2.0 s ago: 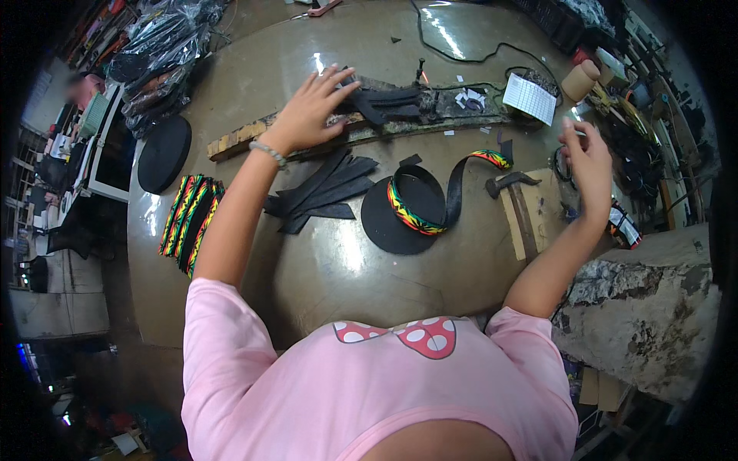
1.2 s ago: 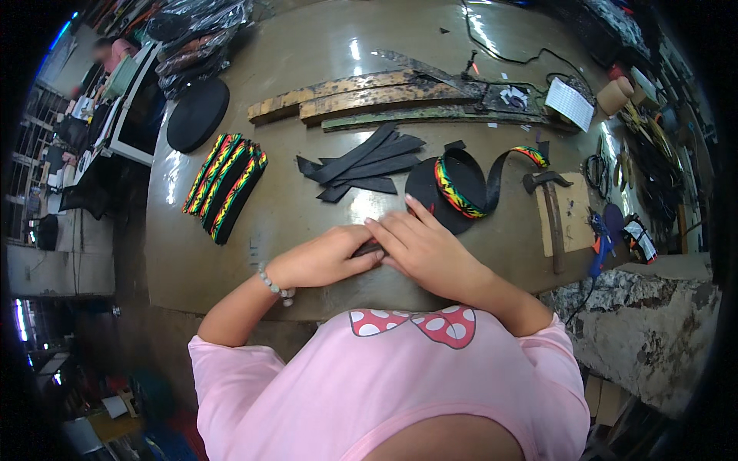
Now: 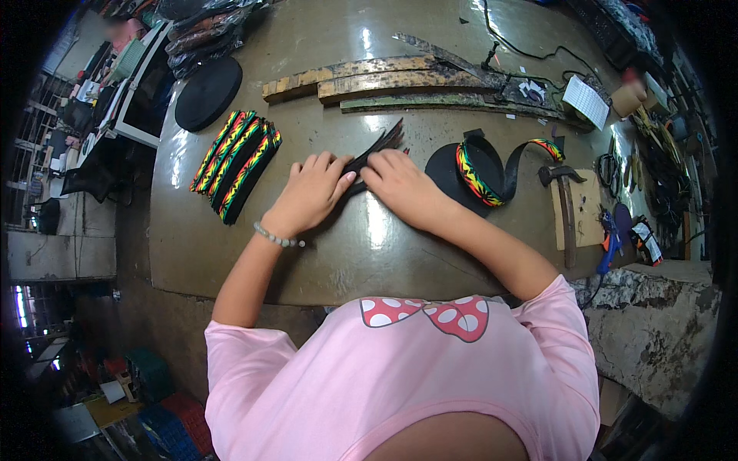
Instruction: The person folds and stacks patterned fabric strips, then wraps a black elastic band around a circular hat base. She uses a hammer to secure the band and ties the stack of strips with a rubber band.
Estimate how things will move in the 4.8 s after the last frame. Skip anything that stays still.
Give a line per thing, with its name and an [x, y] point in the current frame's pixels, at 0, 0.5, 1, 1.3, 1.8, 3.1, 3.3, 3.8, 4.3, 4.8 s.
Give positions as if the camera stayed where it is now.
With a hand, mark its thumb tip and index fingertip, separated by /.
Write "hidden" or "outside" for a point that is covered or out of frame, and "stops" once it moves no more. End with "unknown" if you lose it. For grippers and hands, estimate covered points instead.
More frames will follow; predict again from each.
large bundle of cut black-backed patterned strips: [360, 168] [345, 176] [337, 180] [334, 183] [324, 195] [318, 180] [315, 184] [315, 187] [231, 185] [234, 175]
left hand: [355, 186]/[344, 160] [340, 196]/[326, 172] [328, 199]/[313, 184] [335, 191]/[311, 162] [323, 214]/[295, 180] [308, 211]/[288, 183] [302, 214]/[272, 178] [299, 221]/[286, 194] [221, 217]/[213, 212] [250, 201]/[228, 181]
right hand: [375, 190]/[372, 176] [372, 176]/[379, 123] [366, 180]/[380, 143] [362, 182]/[365, 153] [359, 192]/[349, 146] [361, 181]/[334, 127] [356, 178]/[342, 119] [362, 168]/[358, 148] [263, 139]/[272, 126] [260, 146]/[273, 123]

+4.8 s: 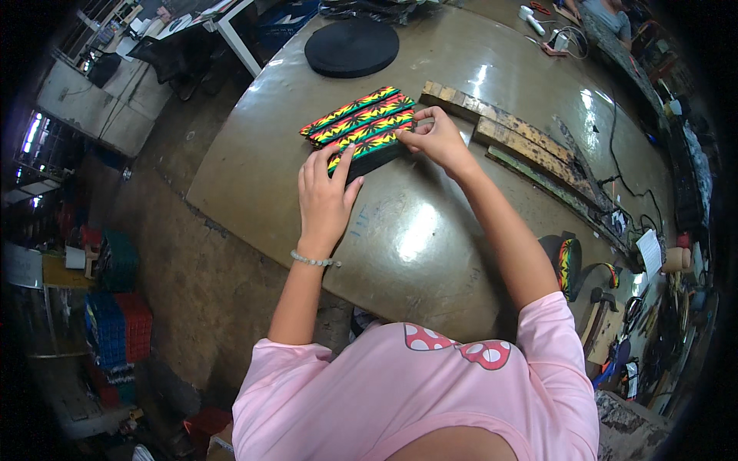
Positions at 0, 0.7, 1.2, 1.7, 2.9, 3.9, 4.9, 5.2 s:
roll of black webbing with colourful pattern: [558, 263] [558, 263] [558, 263] [558, 263] [542, 262] [569, 259] [582, 261] [603, 276]
left hand: [359, 180]/[351, 148] [359, 182]/[351, 145] [355, 178]/[366, 100] [358, 170]/[369, 95] [542, 224]/[551, 215] [583, 317]/[568, 323] [664, 293]/[674, 273] [689, 270]/[701, 253]
right hand: [396, 135]/[414, 120] [399, 133]/[419, 118] [400, 135]/[419, 124] [396, 132]/[416, 127] [501, 296]/[509, 274] [546, 409]/[557, 409] [610, 306]/[656, 298] [672, 293]/[687, 258]

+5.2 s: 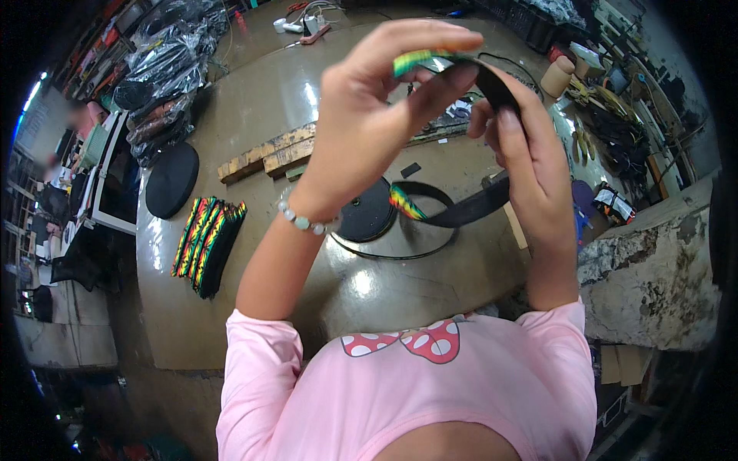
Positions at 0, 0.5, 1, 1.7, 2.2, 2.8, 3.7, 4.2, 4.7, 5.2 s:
roll of black webbing with colourful pattern: [362, 207] [361, 201] [383, 205] [361, 293] [360, 292] [365, 298] [368, 303] stops
few black strips with angled ends: hidden hidden hidden hidden hidden hidden hidden [387, 97] [357, 112] [387, 106]
left hand: [463, 79]/[469, 43] [174, 66]/[179, 61] [359, 123]/[378, 146] [353, 128]/[348, 138] [343, 84]/[346, 100] [351, 100]/[337, 115] [353, 97]/[339, 115] [353, 98]/[342, 113] [343, 105]/[336, 118] [355, 103]/[338, 116]
right hand: [501, 118]/[478, 70] [514, 161]/[505, 166] [557, 178]/[547, 187] [547, 213]/[555, 187] [449, 116]/[462, 134] [433, 80]/[441, 92] [444, 109]/[454, 119] [446, 110]/[458, 119] [359, 95]/[366, 95] [400, 77]/[418, 74]

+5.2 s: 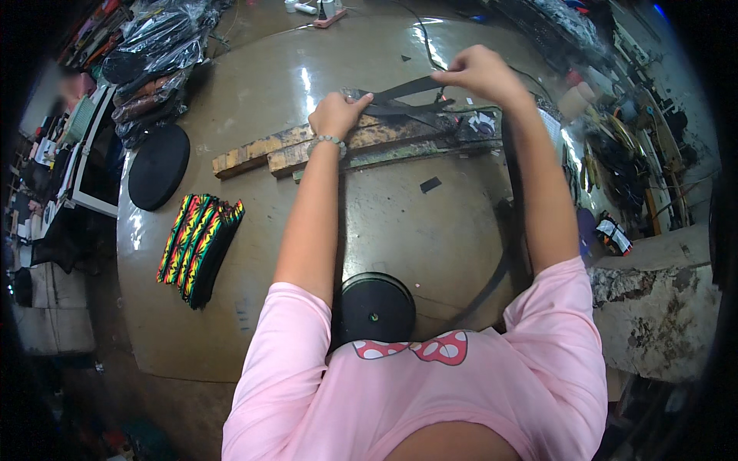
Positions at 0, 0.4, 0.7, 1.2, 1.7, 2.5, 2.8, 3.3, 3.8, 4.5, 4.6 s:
few black strips with angled ends: [406, 108] [404, 113] [400, 106] [401, 104] [402, 105] [385, 129] [381, 125] [397, 121] [400, 120] stops
right hand: [433, 82]/[450, 82] [475, 104]/[480, 117] [473, 110]/[478, 123] [468, 122]/[474, 133] [468, 125]/[478, 135] [385, 98]/[388, 93] [386, 88]/[396, 84] [468, 115]/[475, 128] [467, 122]/[473, 135] [474, 117]/[482, 125] [476, 94]/[482, 101]

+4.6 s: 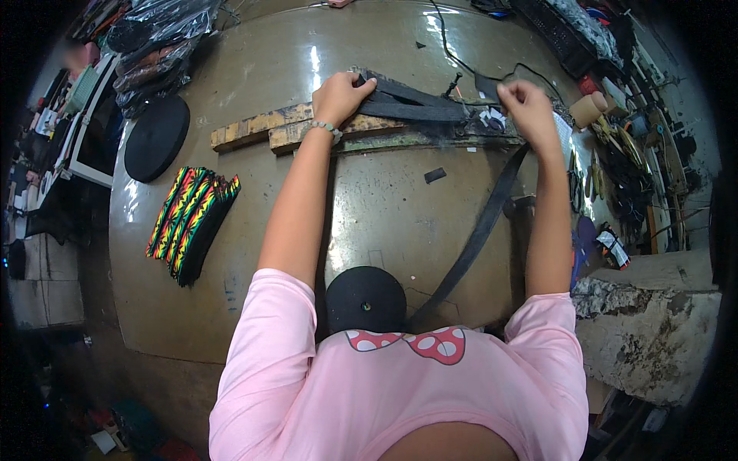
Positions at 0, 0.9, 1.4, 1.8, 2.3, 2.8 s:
roll of black webbing with colourful pattern: [366, 304] [364, 302] [385, 258] stops
few black strips with angled ends: [413, 106] [388, 129] [393, 126] stops
right hand: [491, 88]/[496, 97] [388, 81]/[398, 81] [485, 98]/[493, 113] [479, 114]/[485, 127] [474, 118]/[480, 131] [488, 132]/[493, 141]

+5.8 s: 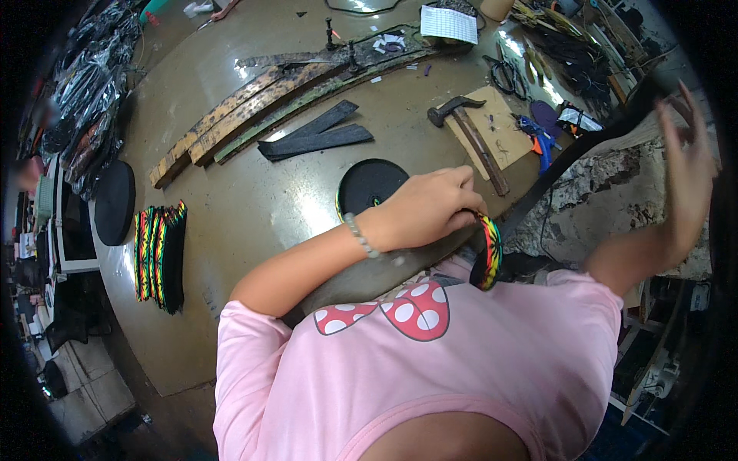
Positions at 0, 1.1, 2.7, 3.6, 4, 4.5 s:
roll of black webbing with colourful pattern: [374, 194] [386, 218] [386, 207] [392, 210] stops
single cut black strip: hidden hidden hidden hidden [305, 55] [290, 72]
left hand: [464, 224]/[482, 208] [449, 151]/[431, 72] [270, 58]/[254, 83] [269, 60]/[258, 84] [270, 61]/[259, 84] [265, 67]/[258, 82]
right hand: [653, 117]/[673, 89] [464, 92]/[469, 135] [340, 17]/[354, 29] [369, 46]/[383, 56] [374, 50]/[383, 60] [277, 48]/[285, 47]

